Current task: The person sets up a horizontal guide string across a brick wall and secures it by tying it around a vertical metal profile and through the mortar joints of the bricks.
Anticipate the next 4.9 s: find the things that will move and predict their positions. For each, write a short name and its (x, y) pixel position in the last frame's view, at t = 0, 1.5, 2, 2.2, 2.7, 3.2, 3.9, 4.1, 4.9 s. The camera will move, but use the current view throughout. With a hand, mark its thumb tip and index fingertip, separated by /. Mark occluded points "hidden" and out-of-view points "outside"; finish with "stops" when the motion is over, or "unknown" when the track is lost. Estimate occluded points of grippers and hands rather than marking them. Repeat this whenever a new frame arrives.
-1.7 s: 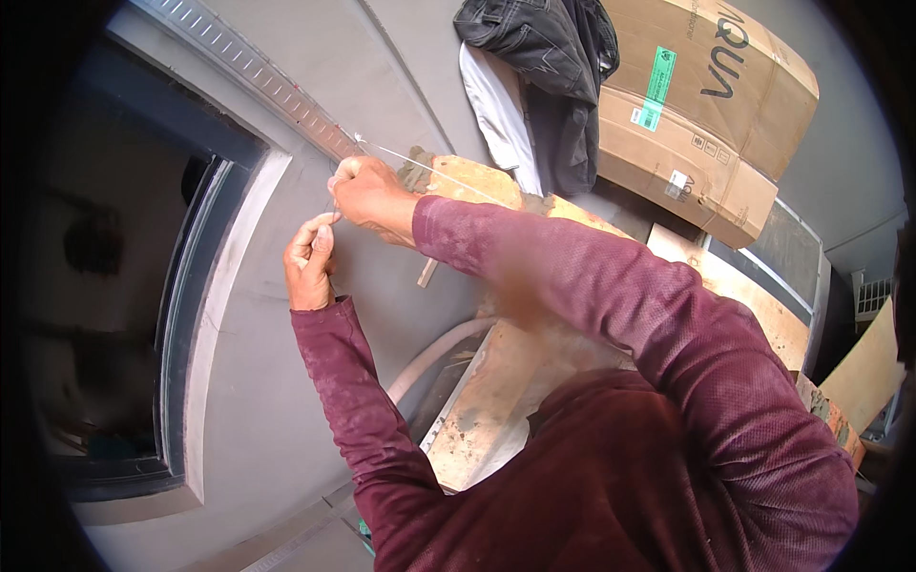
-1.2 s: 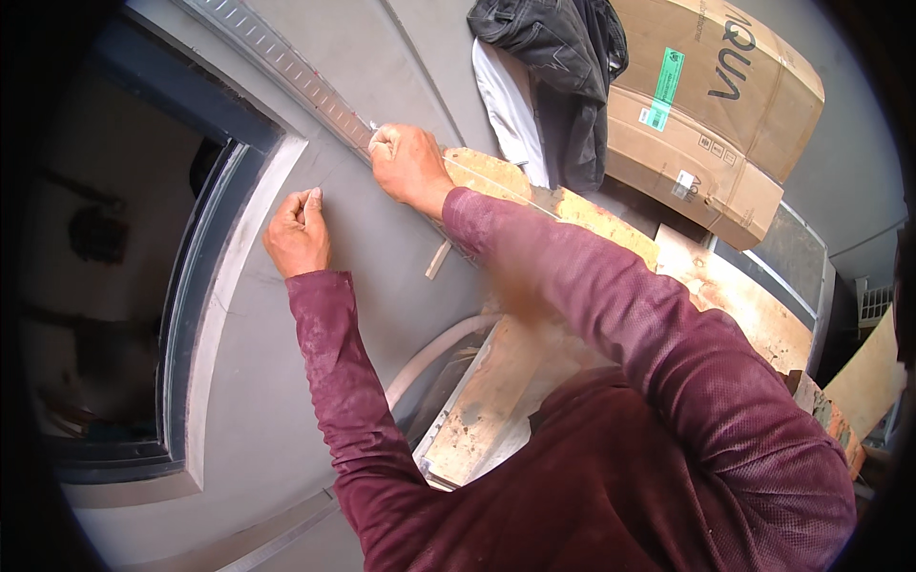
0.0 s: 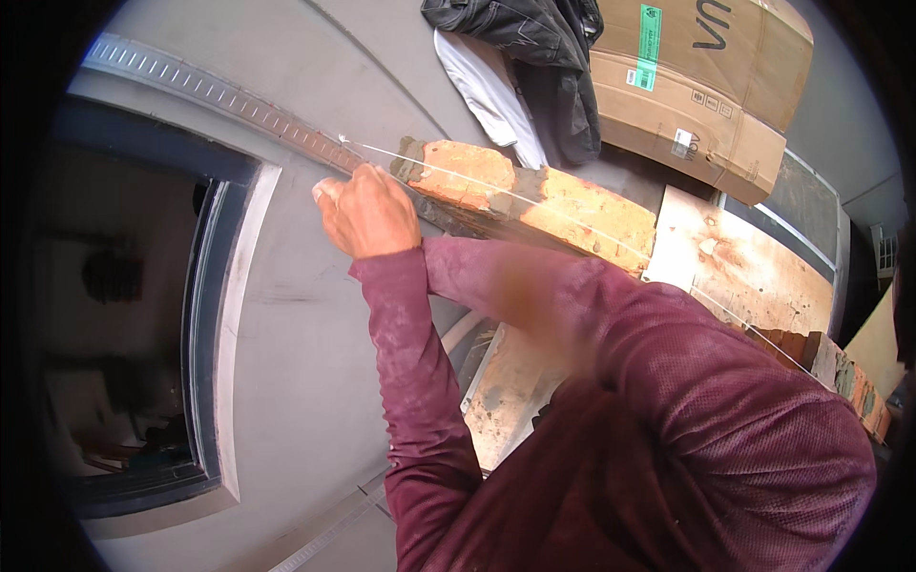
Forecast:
white guide string: (558, 213) (558, 213) (558, 213) (558, 213) (558, 213) (558, 213) (572, 218) (596, 260) (581, 259)
left hand: (374, 170)/(364, 173) (328, 187)/(333, 170) (352, 187)/(357, 174) (339, 192)/(343, 180) (313, 147)/(322, 137) (317, 263)/(306, 250) (600, 218)/(612, 191) (574, 260)/(577, 246) (317, 152)/(329, 147)
right hand: (331, 214)/(338, 217) (328, 200)/(342, 204) (320, 198)/(327, 199) (339, 161)/(343, 174) (340, 228)/(344, 224) (541, 216)/(530, 183) (713, 271)/(704, 241) (721, 320)/(712, 286) (721, 336)/(715, 303)

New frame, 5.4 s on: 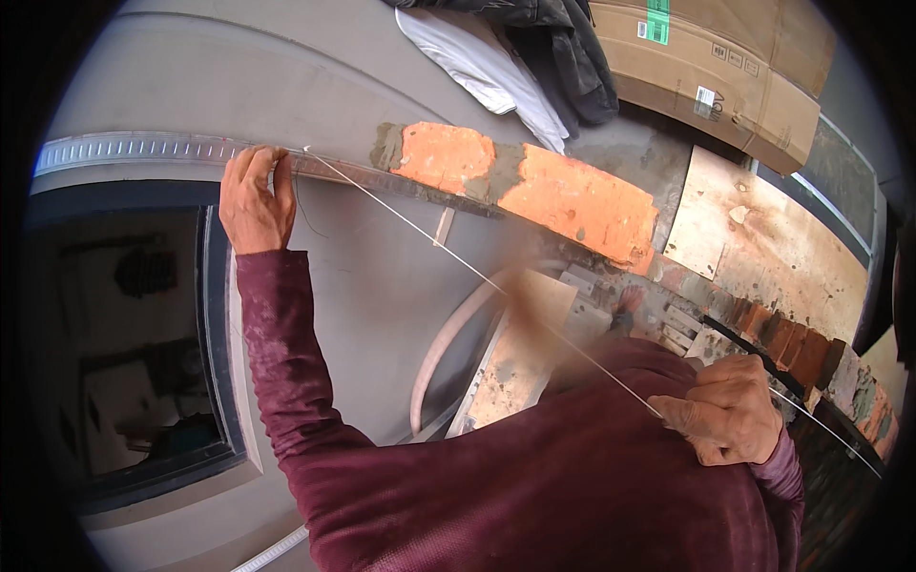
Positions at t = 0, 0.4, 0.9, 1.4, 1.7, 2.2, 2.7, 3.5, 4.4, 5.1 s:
white guide string: (530, 312) (542, 314) (548, 265) (544, 260) (542, 262) (714, 374) (879, 339) hidden hidden hidden
left hand: (285, 157)/(281, 153) (317, 171)/(331, 148) (331, 168)/(320, 164) (333, 180)/(314, 178) (360, 192)/(343, 181) (600, 281)/(581, 260) unknown
right hand: (690, 420)/(660, 404) (697, 432)/(662, 413) (732, 397)/(714, 350) (750, 387)/(747, 348) (798, 432)/(808, 399) (809, 470)/(821, 453) unknown

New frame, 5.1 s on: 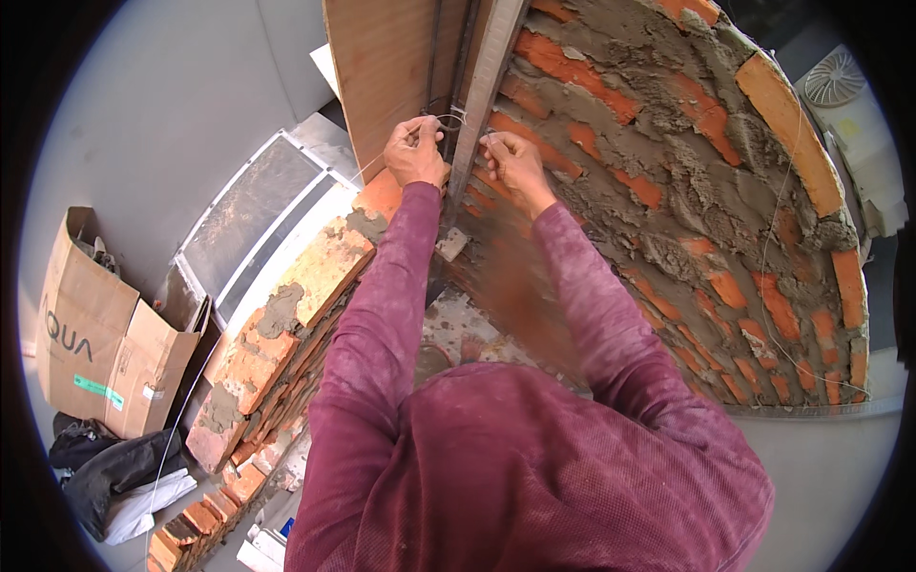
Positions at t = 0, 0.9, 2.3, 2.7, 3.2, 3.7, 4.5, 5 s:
white guide string: (293, 239) (302, 234) (318, 237) (314, 242) (318, 231) (308, 227) (314, 263) (308, 271)
left hand: (428, 118)/(427, 121) (424, 119)/(427, 120) (452, 116)/(449, 118) (450, 112)/(450, 112) (456, 106)/(456, 106) (457, 101)/(457, 103) (471, 123)/(472, 123) (478, 121)/(475, 121)
right hand: (489, 140)/(480, 143) (504, 153)/(499, 138) (520, 149)/(519, 154) (526, 145)/(519, 136) (530, 150)/(519, 135) (539, 162)/(522, 143) (541, 168)/(524, 149) (548, 174)/(532, 158)

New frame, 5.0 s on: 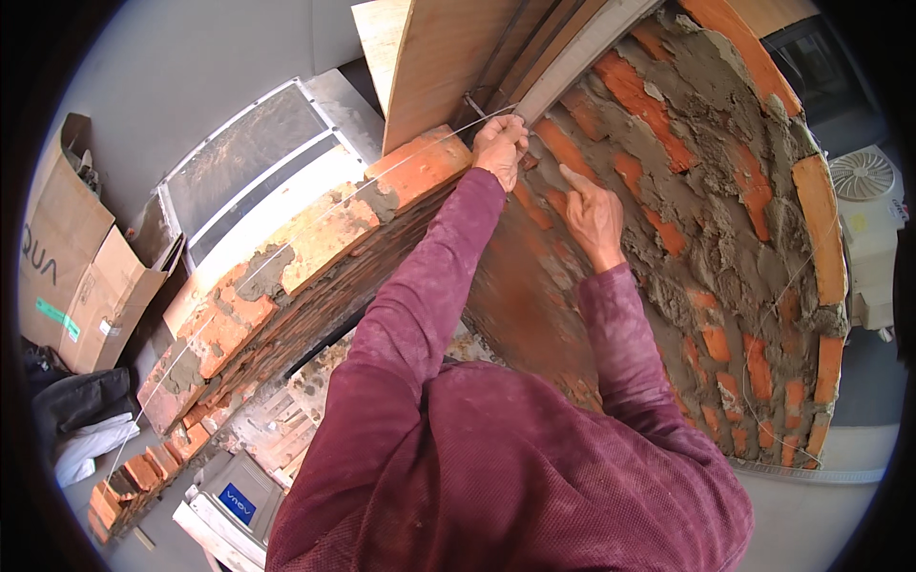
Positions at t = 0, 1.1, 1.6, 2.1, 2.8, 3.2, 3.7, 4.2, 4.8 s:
white guide string: (301, 233) (305, 257) (324, 252) (334, 239) (320, 219) (310, 221) (297, 248) (296, 227) (267, 248)
left hand: (519, 120)/(516, 120) (514, 115)/(518, 119) (492, 142)/(493, 144) (500, 155)/(501, 154) (489, 106)/(495, 114) (488, 104)/(496, 114) (488, 111)/(491, 91) (508, 105)/(505, 100) (494, 99)/(490, 97)
right hand: (579, 193)/(566, 173) (578, 174)/(570, 157) (553, 145)/(553, 143) (516, 173)/(512, 169) (517, 154)/(510, 154) (537, 160)/(528, 153) (534, 139)/(535, 140) (536, 104)/(535, 105) (538, 140)/(534, 108)

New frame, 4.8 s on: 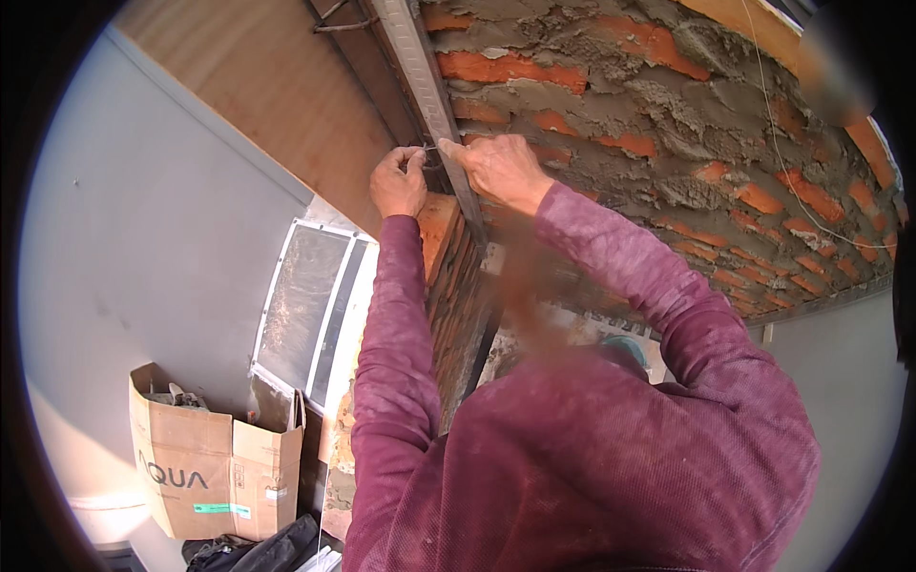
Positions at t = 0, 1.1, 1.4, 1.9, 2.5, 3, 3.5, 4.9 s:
white guide string: (349, 379) (409, 173) (409, 175) (367, 406) (365, 376) (356, 405) (342, 392) (372, 367)
left hand: (420, 153)/(417, 153) (405, 162)/(401, 173) (408, 169)/(408, 165) (417, 160)/(418, 159) (414, 147)/(418, 145) (420, 154)/(421, 150) (427, 152)/(428, 147) (481, 183)/(475, 177)
right hand: (473, 158)/(449, 138) (388, 217)/(395, 211) (417, 212)/(411, 196) (406, 154)/(398, 140) (429, 154)/(426, 151) (496, 152)/(498, 146) (513, 155)/(500, 145) (506, 192)/(496, 179)

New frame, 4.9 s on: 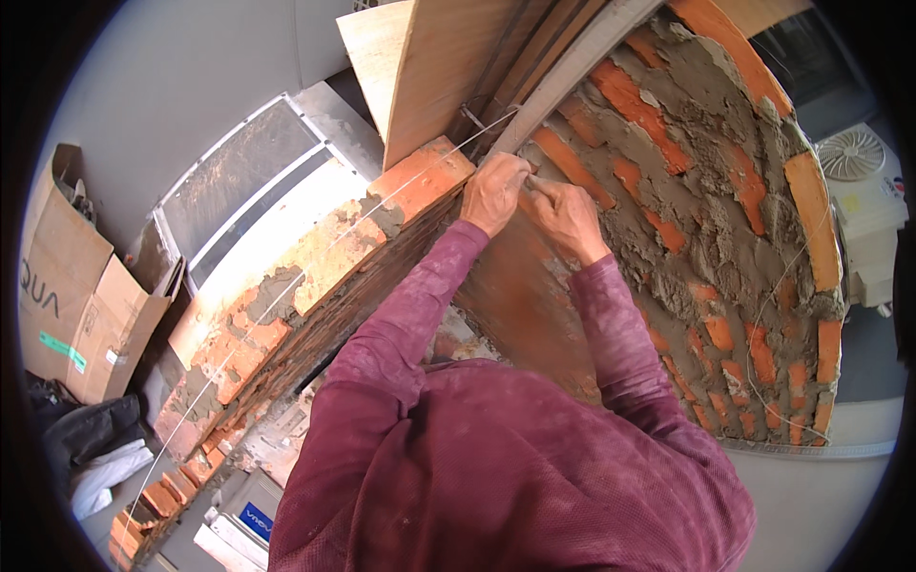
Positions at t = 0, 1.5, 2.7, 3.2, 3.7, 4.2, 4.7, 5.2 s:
white guide string: (301, 275) (307, 269) (301, 264) (304, 260) (309, 249) (322, 229) (328, 236) (310, 241)
left hand: (524, 173)/(523, 165) (516, 137)/(519, 128) (509, 127)/(516, 122) (510, 130)/(512, 121) (505, 129)/(508, 119) (507, 128)/(509, 120) (509, 136)/(509, 125) (501, 151)/(506, 150)
right hand: (539, 196)/(535, 180) (577, 209)/(570, 192) (556, 214)/(550, 206) (554, 215)/(549, 202) (588, 214)/(578, 197) (599, 202)/(588, 192) (577, 216)/(569, 211) (560, 218)/(553, 210)

